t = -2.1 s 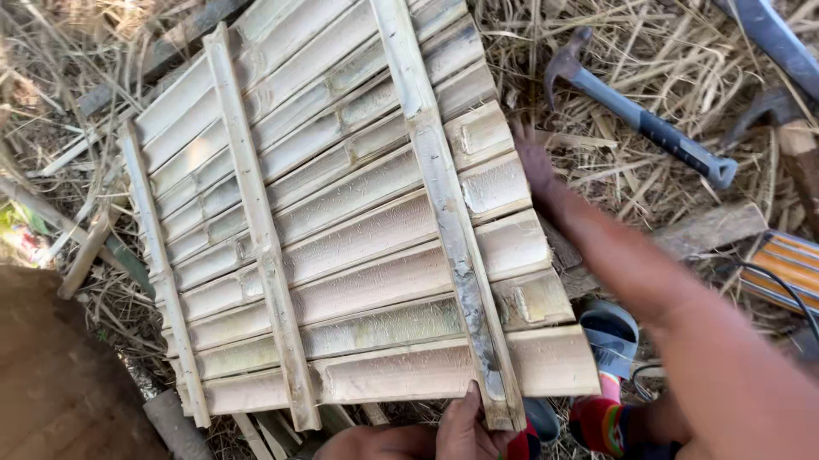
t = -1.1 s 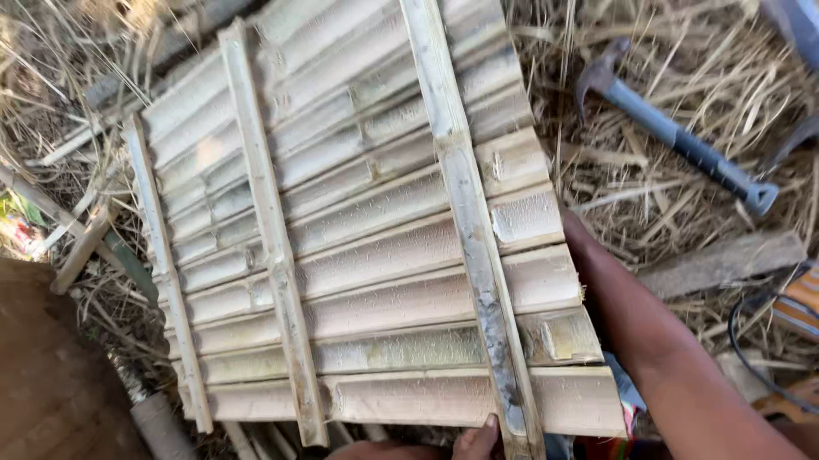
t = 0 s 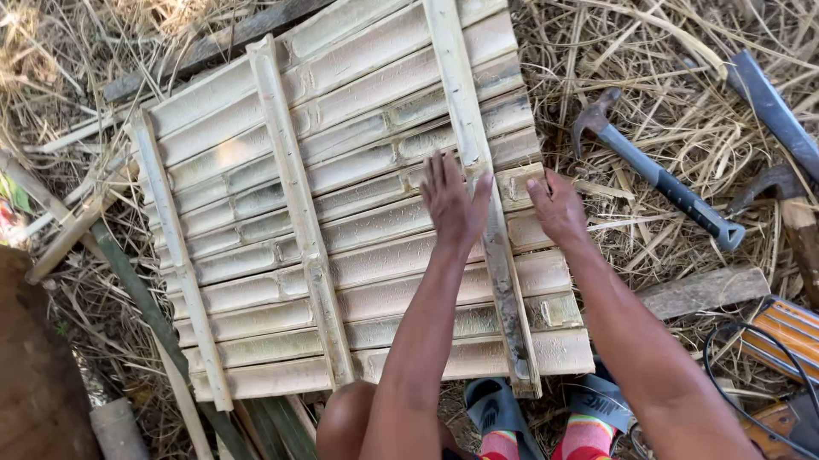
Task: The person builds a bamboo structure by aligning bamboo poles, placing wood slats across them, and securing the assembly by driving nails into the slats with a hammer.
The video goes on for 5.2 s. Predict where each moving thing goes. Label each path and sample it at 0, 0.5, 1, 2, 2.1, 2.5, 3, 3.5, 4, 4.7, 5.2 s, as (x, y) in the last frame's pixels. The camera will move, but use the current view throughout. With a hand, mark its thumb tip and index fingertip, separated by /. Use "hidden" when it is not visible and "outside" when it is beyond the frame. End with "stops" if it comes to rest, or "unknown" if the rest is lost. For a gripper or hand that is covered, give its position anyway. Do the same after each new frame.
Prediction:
claw hammer with blue-grey and black handle: (646, 169) (644, 179) (583, 80) (546, 94) (546, 91) (553, 86) (531, 111) (525, 115) (472, 40) (566, 21) (561, 15)
left hand: (489, 178)/(446, 152) (495, 135)/(441, 115) (498, 142)/(438, 117) (495, 157)/(440, 129) (496, 155)/(441, 129) (503, 157)/(448, 128) (511, 160)/(452, 130) (511, 152)/(453, 122) (515, 159)/(461, 127) stops
right hand: (528, 180)/(534, 171) (655, 209)/(677, 199) (575, 103)/(591, 95) (544, 141)/(550, 148) (528, 135)/(537, 145) (537, 130)/(544, 129) (546, 140)/(564, 137) (548, 143)/(563, 131) (505, 60)/(534, 55) (563, 69)/(583, 65) (549, 37)/(557, 48)

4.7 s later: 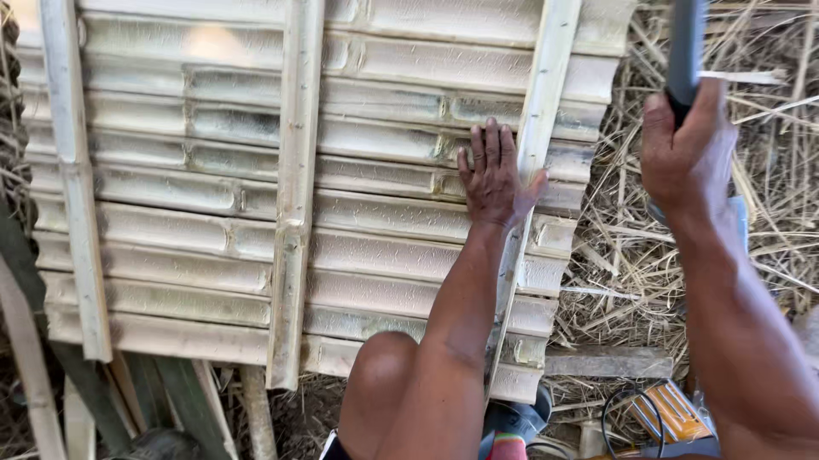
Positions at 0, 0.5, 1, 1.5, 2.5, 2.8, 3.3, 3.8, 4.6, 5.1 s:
bamboo slat panel with three cross battens: (296, 170) (296, 170) (296, 170) (296, 170) (252, 169) (271, 178) (246, 169) (246, 169) (246, 169) (281, 168)
claw hammer with blue-grey and black handle: (683, 64) (681, 58) (658, 42) (714, 39) (636, 137) (646, 148) (677, 140) (591, 18) (638, 99) (651, 120)
left hand: (543, 172)/(499, 124) (537, 177)/(495, 127) (537, 173)/(493, 124) (529, 164)/(486, 115) (480, 163)/(444, 146) (492, 142)/(451, 122) (514, 52)/(472, 5) (509, 76)/(475, 38) (496, 71)/(459, 35) (507, 84)/(463, 55)
right hand: (645, 108)/(661, 110) (648, 71)/(643, 83) (635, 42)/(632, 56) (687, 51)/(687, 62) (653, 168)/(650, 166) (651, 180)/(665, 167) (668, 172)/(684, 178) (590, 45)/(608, 42) (635, 128)/(644, 135) (657, 147)/(677, 128)

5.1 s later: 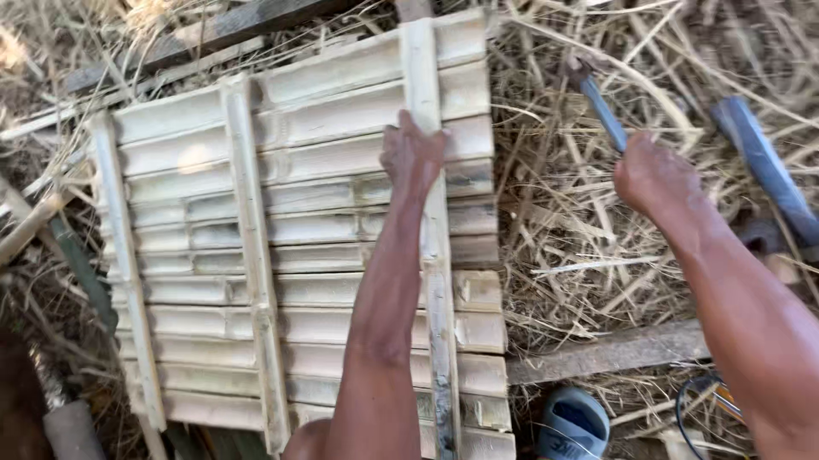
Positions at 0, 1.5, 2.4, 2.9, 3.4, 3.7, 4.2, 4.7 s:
claw hammer with blue-grey and black handle: (614, 130) (527, 118) (508, 118) (521, 99) (502, 108) (512, 90) (504, 74) (534, 181)
left hand: (448, 133)/(403, 115) (462, 115)/(414, 95) (462, 118)/(408, 99) (462, 116)/(407, 97) (463, 112)/(407, 92) (465, 109)/(408, 89) (469, 147)/(409, 132) (491, 209)/(448, 184)
right hand: (626, 158)/(647, 131) (504, 151)/(518, 154) (494, 151)/(509, 150) (502, 110)/(522, 105) (510, 127)/(532, 126) (499, 111)/(519, 101) (519, 120)/(540, 106) (539, 203)/(570, 191)

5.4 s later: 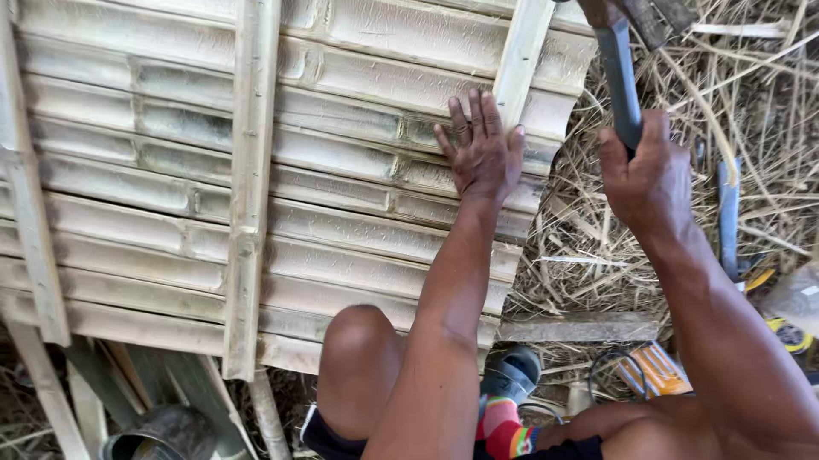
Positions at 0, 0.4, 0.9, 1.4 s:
claw hammer with blue-grey and black handle: (624, 105) (601, 96) (580, 131) (572, 125)
left hand: (520, 131)/(482, 92) (513, 156)/(462, 118) (514, 157)/(468, 111) (511, 145)/(460, 101)
right hand: (603, 138)/(622, 135) (596, 137)/(614, 135) (589, 164)/(607, 158) (579, 161)/(600, 161)

